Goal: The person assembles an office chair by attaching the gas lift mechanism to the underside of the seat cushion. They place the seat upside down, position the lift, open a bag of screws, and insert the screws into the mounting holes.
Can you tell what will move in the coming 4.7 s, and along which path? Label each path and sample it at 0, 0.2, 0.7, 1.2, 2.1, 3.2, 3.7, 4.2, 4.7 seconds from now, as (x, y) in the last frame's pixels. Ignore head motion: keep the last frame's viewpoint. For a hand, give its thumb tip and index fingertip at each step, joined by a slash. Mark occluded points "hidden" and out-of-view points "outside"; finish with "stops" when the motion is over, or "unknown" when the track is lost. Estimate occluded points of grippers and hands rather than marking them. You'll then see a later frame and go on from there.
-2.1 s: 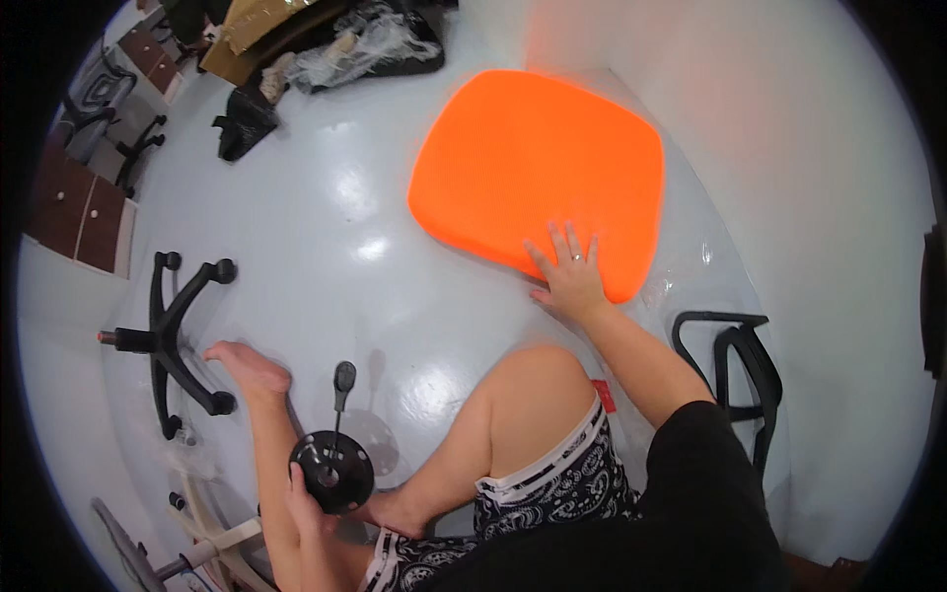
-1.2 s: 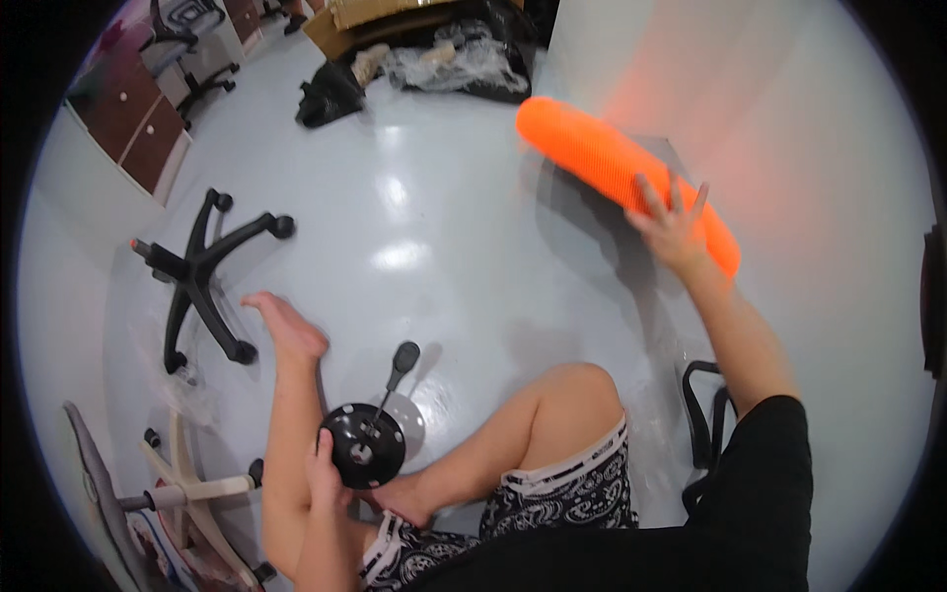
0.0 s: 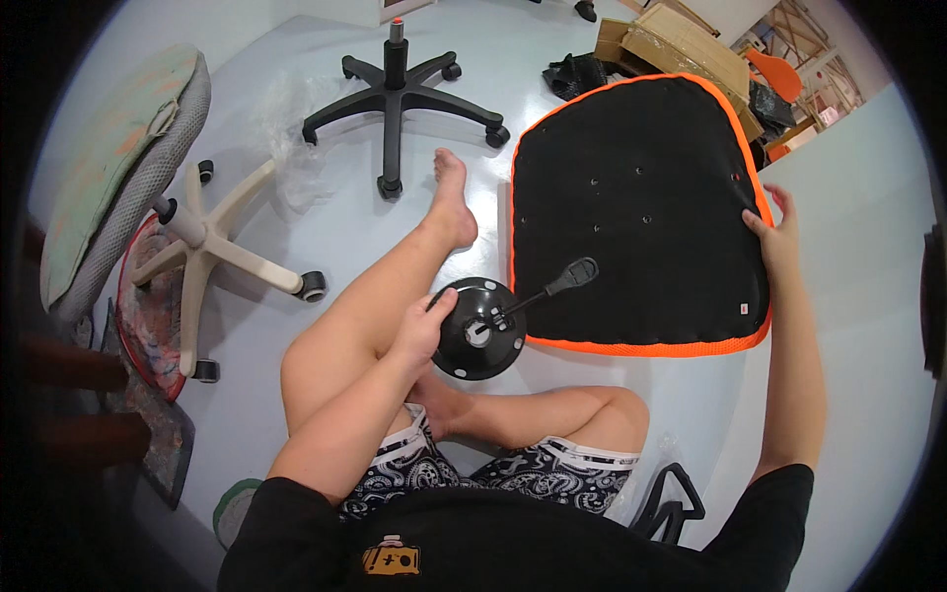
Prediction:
orange and black seat cushion: (638, 219) (622, 250) (572, 277) (581, 278) stops
black round lift mechanism with lever: (476, 327) (473, 335) (472, 334) (431, 317) (446, 336) (478, 373) (482, 373) (483, 377) (509, 391)
left hand: (448, 288)/(461, 298) (444, 294)/(456, 302) (445, 298)/(451, 294) (409, 283)/(420, 284) (427, 296)/(442, 305) (460, 325)/(463, 329) (467, 317)/(470, 308) outside (602, 360)/(609, 355)
right hand: (742, 214)/(761, 186) (728, 260)/(742, 246) (650, 327)/(654, 322) (643, 335)/(642, 328) (491, 395)/(502, 358) (528, 361)/(505, 353) (526, 361)/(504, 354) (526, 362)/(505, 357) (559, 371)/(539, 363)

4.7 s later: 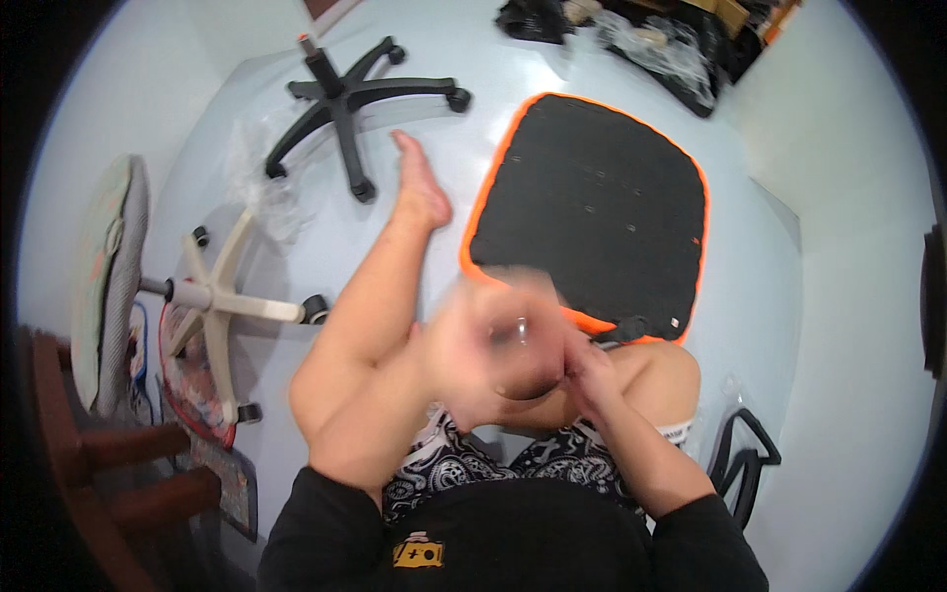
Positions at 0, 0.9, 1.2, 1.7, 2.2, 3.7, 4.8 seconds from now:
black round lift mechanism with lever: (527, 364) (533, 326) (564, 273) (597, 203) (601, 202) (597, 200) hidden
left hand: (571, 345)/(584, 334) (343, 165)/(343, 180) (328, 174)/(299, 173) (362, 222)/(349, 222) (361, 219)/(349, 223) (353, 219)/(352, 226) (354, 222)/(354, 230)
right hand: (577, 332)/(555, 326) (595, 315)/(574, 311) (620, 271)/(603, 273) (632, 217)/(626, 215) (570, 243)/(600, 211) (553, 244)/(577, 215) unknown

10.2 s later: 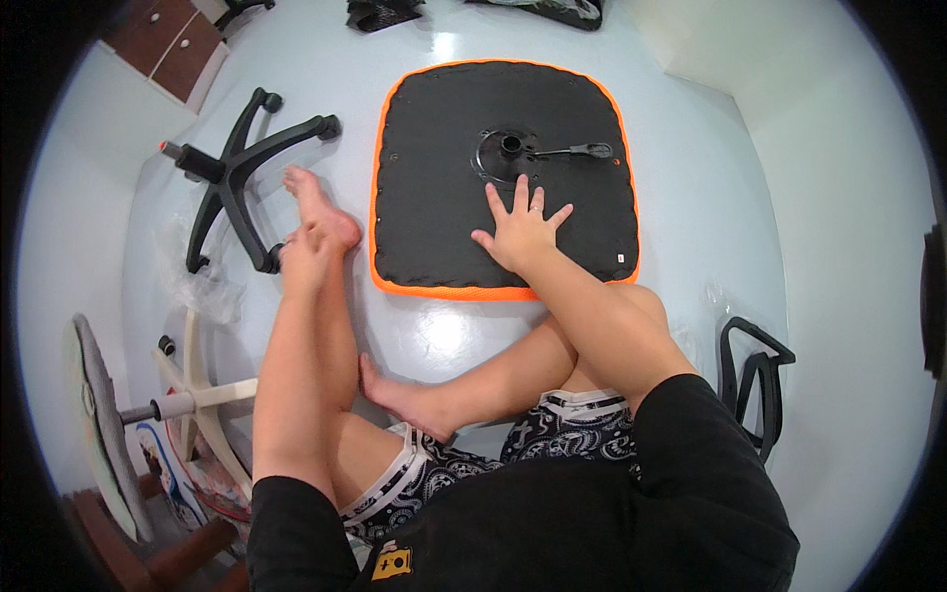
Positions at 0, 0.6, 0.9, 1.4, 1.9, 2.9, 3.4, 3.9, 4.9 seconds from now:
orange and black seat cushion: (505, 179) (499, 171) (525, 179) (504, 183) (515, 192) stops
red plastic screw bag: hidden hidden hidden hidden hidden (665, 334) (647, 238) (482, 273) (486, 286)
left hand: (333, 237)/(316, 226) (409, 236)/(364, 199) (404, 211)/(362, 191) (341, 179)/(325, 179) (310, 211)/(295, 206) (354, 178)/(337, 176) (369, 226)/(361, 208) (469, 260)/(469, 256) (475, 258)/(477, 266)
right hand: (481, 238)/(495, 192) (531, 242)/(545, 201) (622, 234)/(644, 233) (595, 241)/(615, 239) (685, 339)/(694, 314) (666, 338)/(666, 324) (661, 248)/(632, 215) (501, 259)/(497, 247) (487, 273)/(492, 271)

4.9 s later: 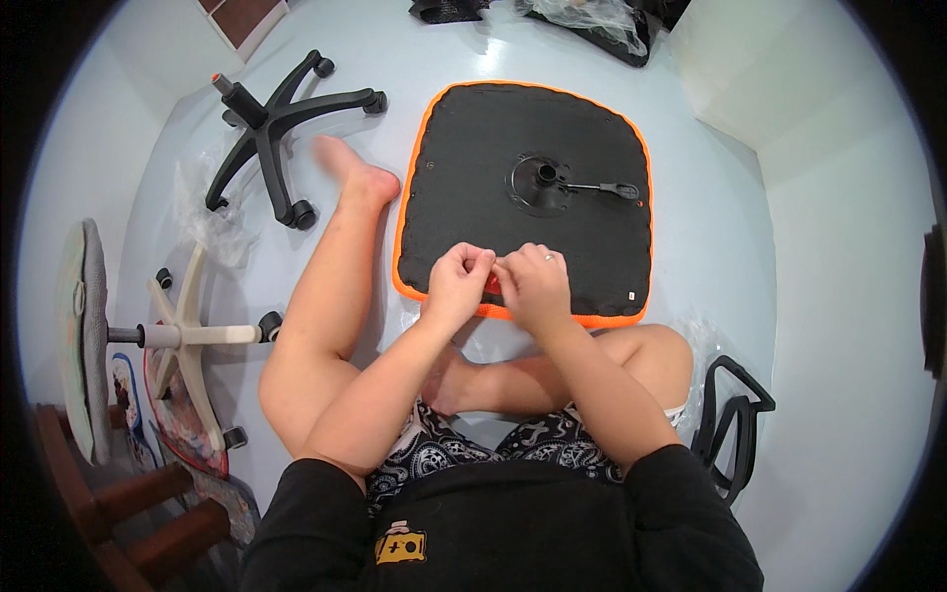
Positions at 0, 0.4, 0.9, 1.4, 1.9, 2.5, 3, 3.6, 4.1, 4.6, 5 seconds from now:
red plastic screw bag: (494, 281) (497, 284) (511, 303) (496, 294) (501, 299) (533, 277) (523, 250) (514, 283) (502, 265) (495, 261) (478, 234)
left hand: (489, 254)/(487, 262) (490, 269)/(488, 267) (501, 272)/(503, 268) (494, 274)/(494, 269) (494, 288)/(488, 288) (510, 273)/(512, 270) (482, 250)/(480, 246) (504, 314)/(507, 297) (483, 279)/(476, 241) (473, 247)/(474, 227) (455, 227)/(456, 211)
right hand: (499, 269)/(504, 268) (504, 274)/(505, 271) (515, 268)/(506, 271) (517, 262)/(522, 242) (505, 283)/(512, 279) (536, 253)/(531, 256) (580, 238)/(577, 233) (531, 297)/(529, 293) (519, 277)/(509, 260) (505, 283)/(509, 255) (510, 279)/(516, 252)

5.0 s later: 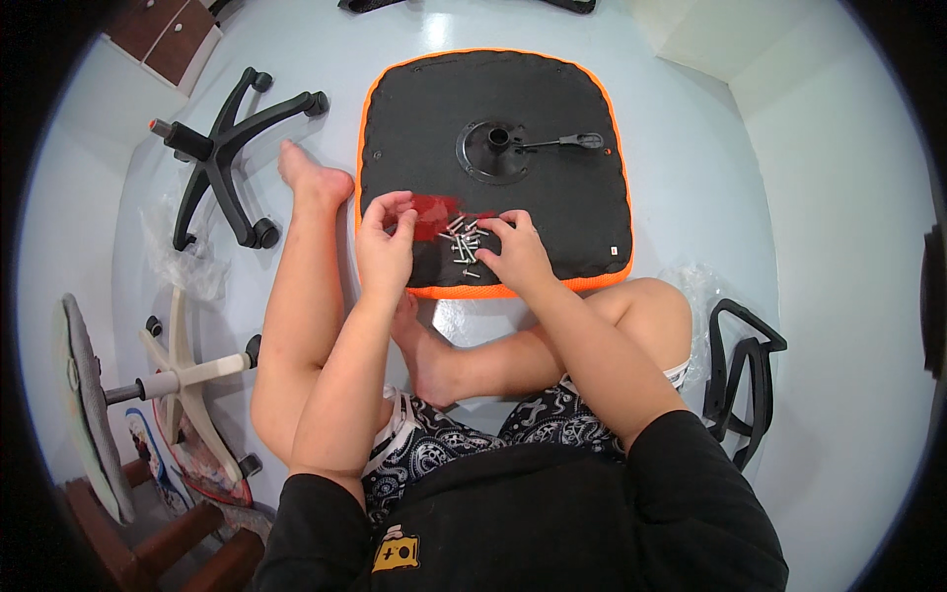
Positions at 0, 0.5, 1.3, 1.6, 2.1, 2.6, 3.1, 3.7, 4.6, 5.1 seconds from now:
red plastic screw bag: (426, 216) (384, 210) (381, 209) (383, 210) (290, 201) (284, 210) stops
silver screw: hidden hidden (462, 258) (472, 252) (478, 232) (501, 226) (484, 231) (486, 233) (488, 235) (508, 228)
left hand: (406, 213)/(404, 197) (361, 231)/(350, 216) (379, 235)/(356, 220) (378, 237)/(355, 218) (296, 214)/(273, 212) (299, 225)/(274, 213) (396, 240)/(400, 216) (440, 251)/(437, 244) (425, 247)/(420, 245) (425, 248)/(417, 243)
right hand: (480, 253)/(481, 224) (469, 279)/(473, 259) (465, 261)/(467, 258) (476, 257)/(467, 247) (486, 235)/(479, 229) (497, 231)/(491, 215) (476, 255)/(483, 225) (471, 266)/(472, 236) (490, 232)/(496, 234) (509, 215)/(511, 216)

